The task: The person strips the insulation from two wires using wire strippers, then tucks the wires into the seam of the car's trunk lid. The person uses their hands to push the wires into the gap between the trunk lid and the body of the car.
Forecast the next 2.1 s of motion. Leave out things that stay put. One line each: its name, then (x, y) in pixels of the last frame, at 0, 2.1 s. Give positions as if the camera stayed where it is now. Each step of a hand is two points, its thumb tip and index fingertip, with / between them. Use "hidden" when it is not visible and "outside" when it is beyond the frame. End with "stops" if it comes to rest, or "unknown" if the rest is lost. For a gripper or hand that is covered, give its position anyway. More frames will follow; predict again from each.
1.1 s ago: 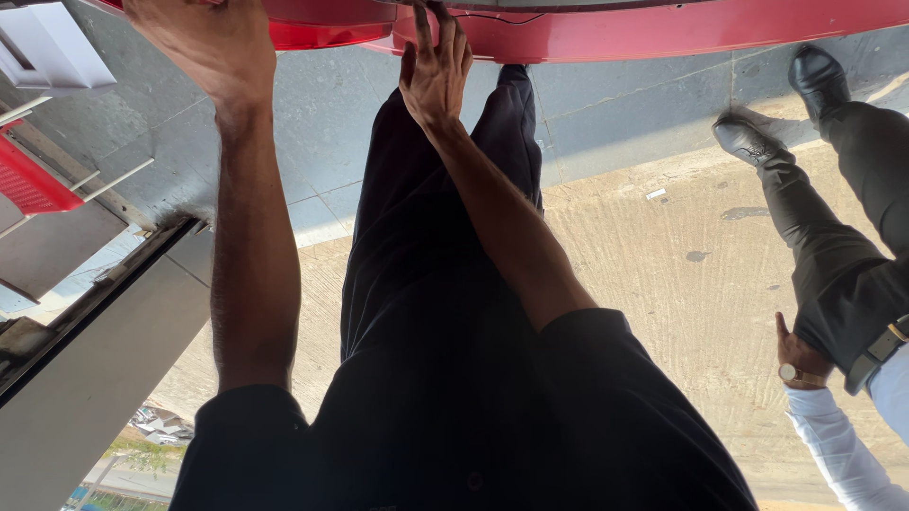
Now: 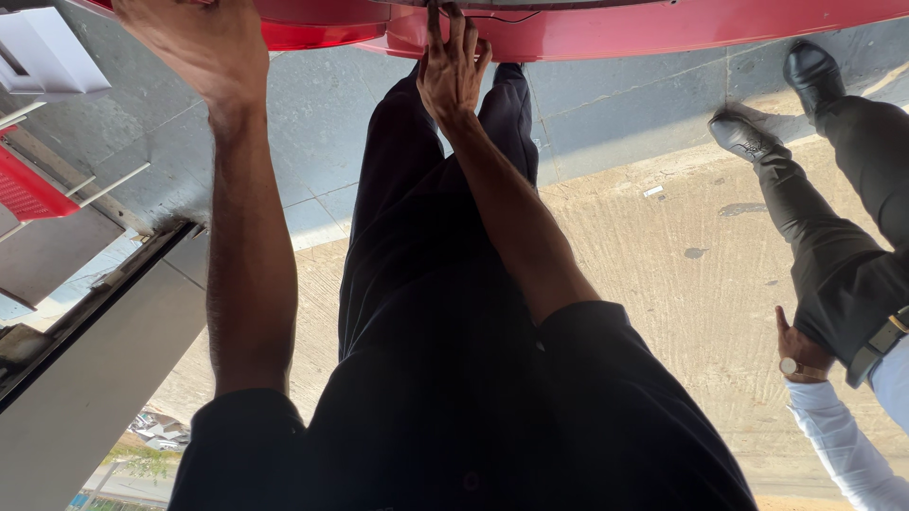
right hand: (426, 31)/outside outside

